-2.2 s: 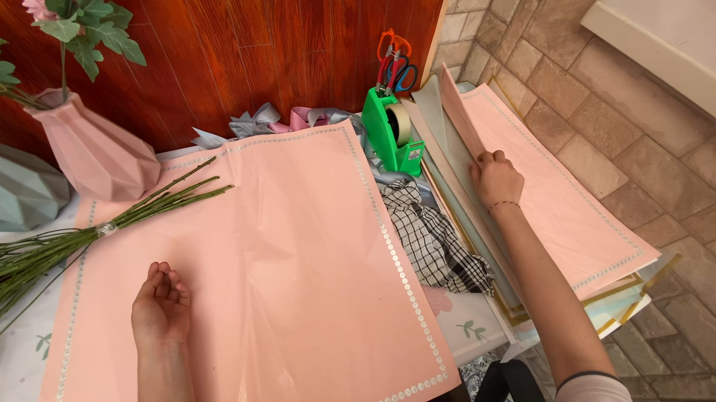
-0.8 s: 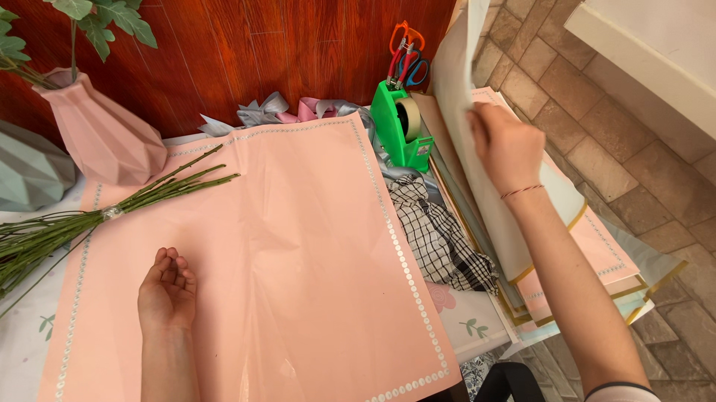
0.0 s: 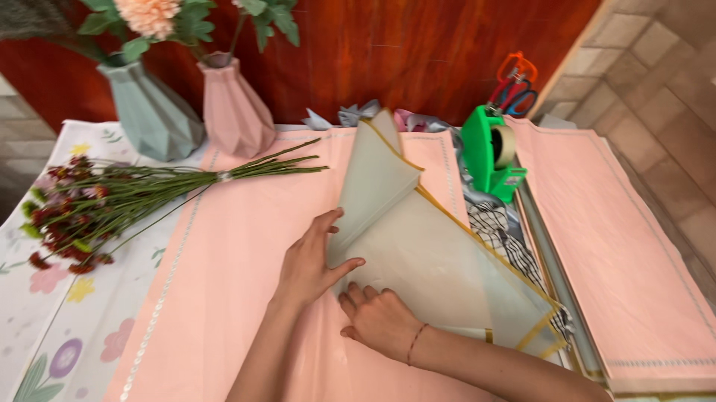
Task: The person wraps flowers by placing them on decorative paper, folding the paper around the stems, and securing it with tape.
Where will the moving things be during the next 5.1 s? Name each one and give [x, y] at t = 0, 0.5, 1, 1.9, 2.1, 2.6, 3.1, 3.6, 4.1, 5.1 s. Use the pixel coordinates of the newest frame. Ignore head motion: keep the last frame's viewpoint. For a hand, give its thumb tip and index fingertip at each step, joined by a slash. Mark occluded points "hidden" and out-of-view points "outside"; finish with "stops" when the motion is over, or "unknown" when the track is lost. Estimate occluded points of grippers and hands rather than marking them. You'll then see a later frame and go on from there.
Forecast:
translucent gold-edged wrapping sheet: [431, 251] [419, 269] [415, 269] [377, 235] [399, 276] [398, 289] [388, 310] [381, 303] [352, 288] [333, 301]
left hand: [362, 262]/[340, 214] [332, 243]/[344, 214] [325, 238]/[322, 214] [276, 257]/[279, 236] [303, 327]/[303, 302] [192, 238]/[197, 276] [257, 234]/[226, 265] [285, 304]/[273, 273] [209, 317]/[208, 330] [123, 369]/[133, 356]
right hand: [344, 331]/[348, 298] [418, 277]/[416, 250] [444, 247]/[457, 218] [464, 194]/[472, 195] [466, 200]/[472, 199] [496, 250]/[505, 238] [465, 284]/[472, 280] [455, 303]/[474, 288] [397, 208]/[409, 205] [468, 241]/[436, 236]

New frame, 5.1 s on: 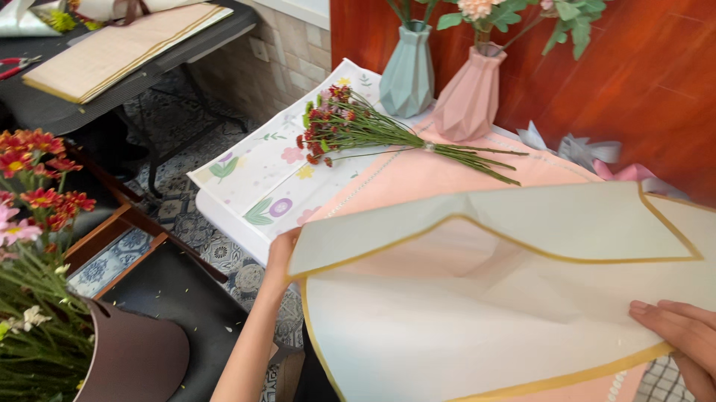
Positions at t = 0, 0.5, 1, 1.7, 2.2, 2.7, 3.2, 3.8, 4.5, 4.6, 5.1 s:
translucent gold-edged wrapping sheet: [481, 296] [489, 268] [485, 253] [493, 220] [474, 235] [464, 251] [460, 250] [460, 250] [464, 251] stops
left hand: [311, 239]/[317, 235] [312, 192]/[294, 214] [292, 196]/[282, 206] [324, 163]/[325, 173] [311, 176]/[307, 177] [306, 229]/[314, 221] [296, 254]/[307, 242] [300, 244]/[300, 242] [311, 245]/[313, 228] [311, 246]/[313, 231] [332, 235]/[332, 210]
right hand: [678, 341]/[638, 311] [671, 363]/[644, 337] [657, 375]/[634, 352] [632, 341]/[636, 356] [640, 351]/[637, 359] [641, 359]/[642, 356] [618, 330]/[626, 351] [626, 336]/[634, 353] [621, 341]/[635, 358] [623, 340]/[634, 358] [631, 349]/[636, 325]

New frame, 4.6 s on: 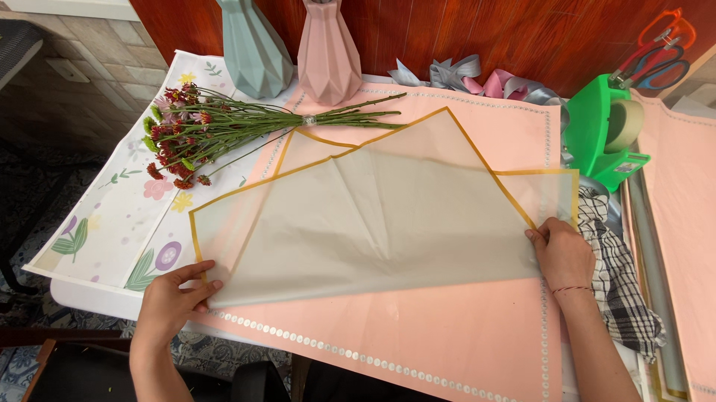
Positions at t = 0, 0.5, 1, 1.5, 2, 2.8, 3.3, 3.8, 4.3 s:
left hand: [218, 284]/[215, 265] [235, 262]/[223, 235] [431, 277]/[428, 245] [441, 304]/[436, 251] [442, 297]/[443, 255] [354, 203]/[338, 178] [351, 195]/[335, 169] [354, 197]/[337, 170] [353, 196]/[340, 170]
right hand: [531, 231]/[543, 241] [538, 236]/[535, 215] [540, 227]/[540, 206] [564, 194]/[584, 174] [517, 189]/[533, 181] [516, 201]/[527, 213] [527, 212]/[541, 221] [532, 217]/[529, 213] [355, 232]/[354, 198]

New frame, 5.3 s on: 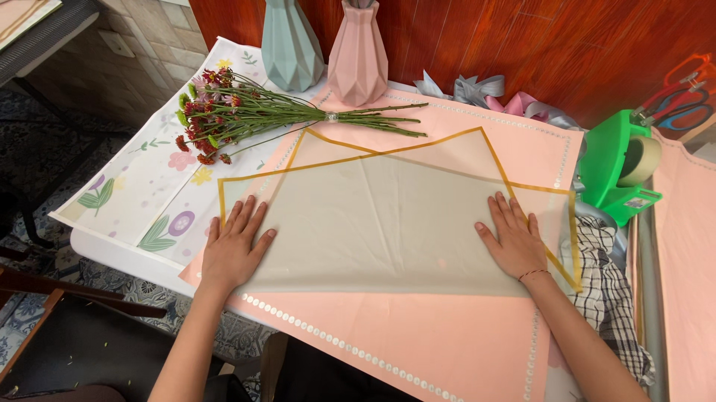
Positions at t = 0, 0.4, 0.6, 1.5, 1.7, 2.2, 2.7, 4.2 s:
translucent gold-edged wrapping sheet: [389, 220] [390, 219] [390, 221] [389, 221] [388, 223] [386, 220] [380, 219] [347, 211]
left hand: [274, 230]/[267, 206] [300, 236]/[288, 213] [328, 248]/[317, 219] [292, 250]/[279, 223] [282, 249]/[265, 224] [385, 276]/[373, 239] [312, 254]/[303, 221] [246, 288]/[243, 261]
right hand: [477, 223]/[488, 200] [414, 229]/[427, 200] [355, 239]/[368, 206] [470, 264]/[474, 234] [490, 263]/[498, 235] [396, 261]/[405, 226] [426, 234]/[433, 208] [349, 131]/[345, 106]

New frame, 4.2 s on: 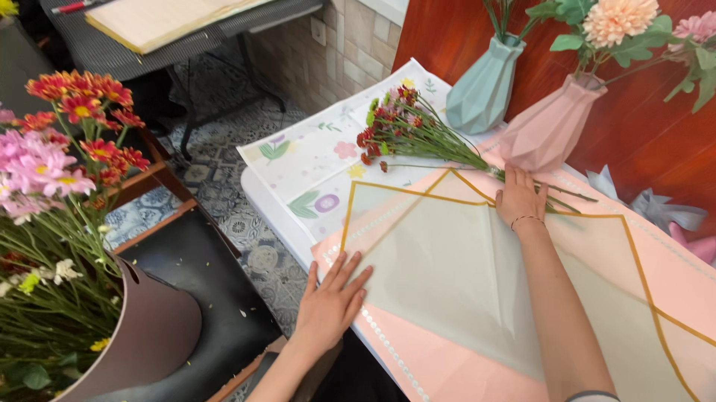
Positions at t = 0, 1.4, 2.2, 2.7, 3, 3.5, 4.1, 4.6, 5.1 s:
translucent gold-edged wrapping sheet: [492, 274] [525, 294] [521, 289] [524, 288] [520, 284] [524, 283] [583, 290] [566, 284] [560, 281]
bunch of red and green flowers: [442, 142] [525, 274] [507, 265] [517, 262] [514, 263] [511, 263] [529, 401] outside [520, 379]
left hand: [364, 292]/[371, 266] [401, 316]/[416, 294] [429, 336]/[434, 316] [429, 337]/[445, 324] [432, 344]/[458, 333] [395, 298]/[423, 290] [603, 231]/[613, 231] [584, 251]/[590, 246] [566, 252]/[575, 248]
right hand: [501, 190]/[508, 165] [544, 376]/[564, 385] [514, 362]/[526, 356] [521, 358]/[532, 354] [505, 355]/[537, 337] [495, 359]/[499, 344] [521, 348]/[522, 354] [526, 346]/[527, 361] [564, 339]/[561, 327]

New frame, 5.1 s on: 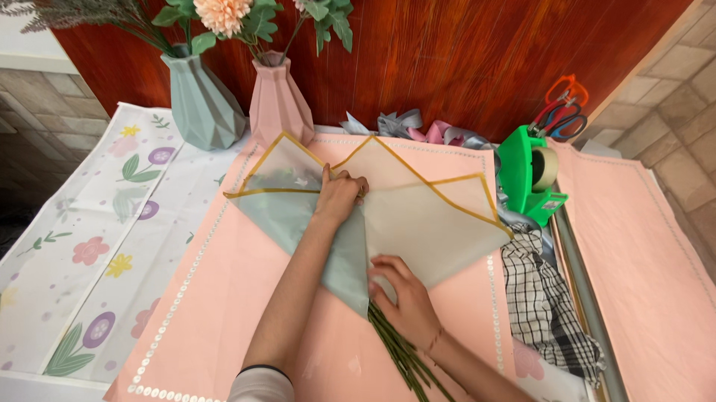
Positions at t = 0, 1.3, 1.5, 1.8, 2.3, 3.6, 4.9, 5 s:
left hand: [358, 199]/[361, 192] [362, 251]/[352, 213] [369, 266]/[359, 220] [373, 256]/[364, 208] [380, 248]/[360, 194] [363, 230]/[366, 210] [355, 235]/[362, 212] [355, 234]/[363, 212]
right hand: [373, 284]/[368, 275] [356, 243]/[361, 205] [357, 255]/[364, 208] [379, 219]/[376, 207] [363, 225]/[371, 227] [368, 230]/[369, 231] [366, 198]/[373, 197] [365, 206]/[375, 199]

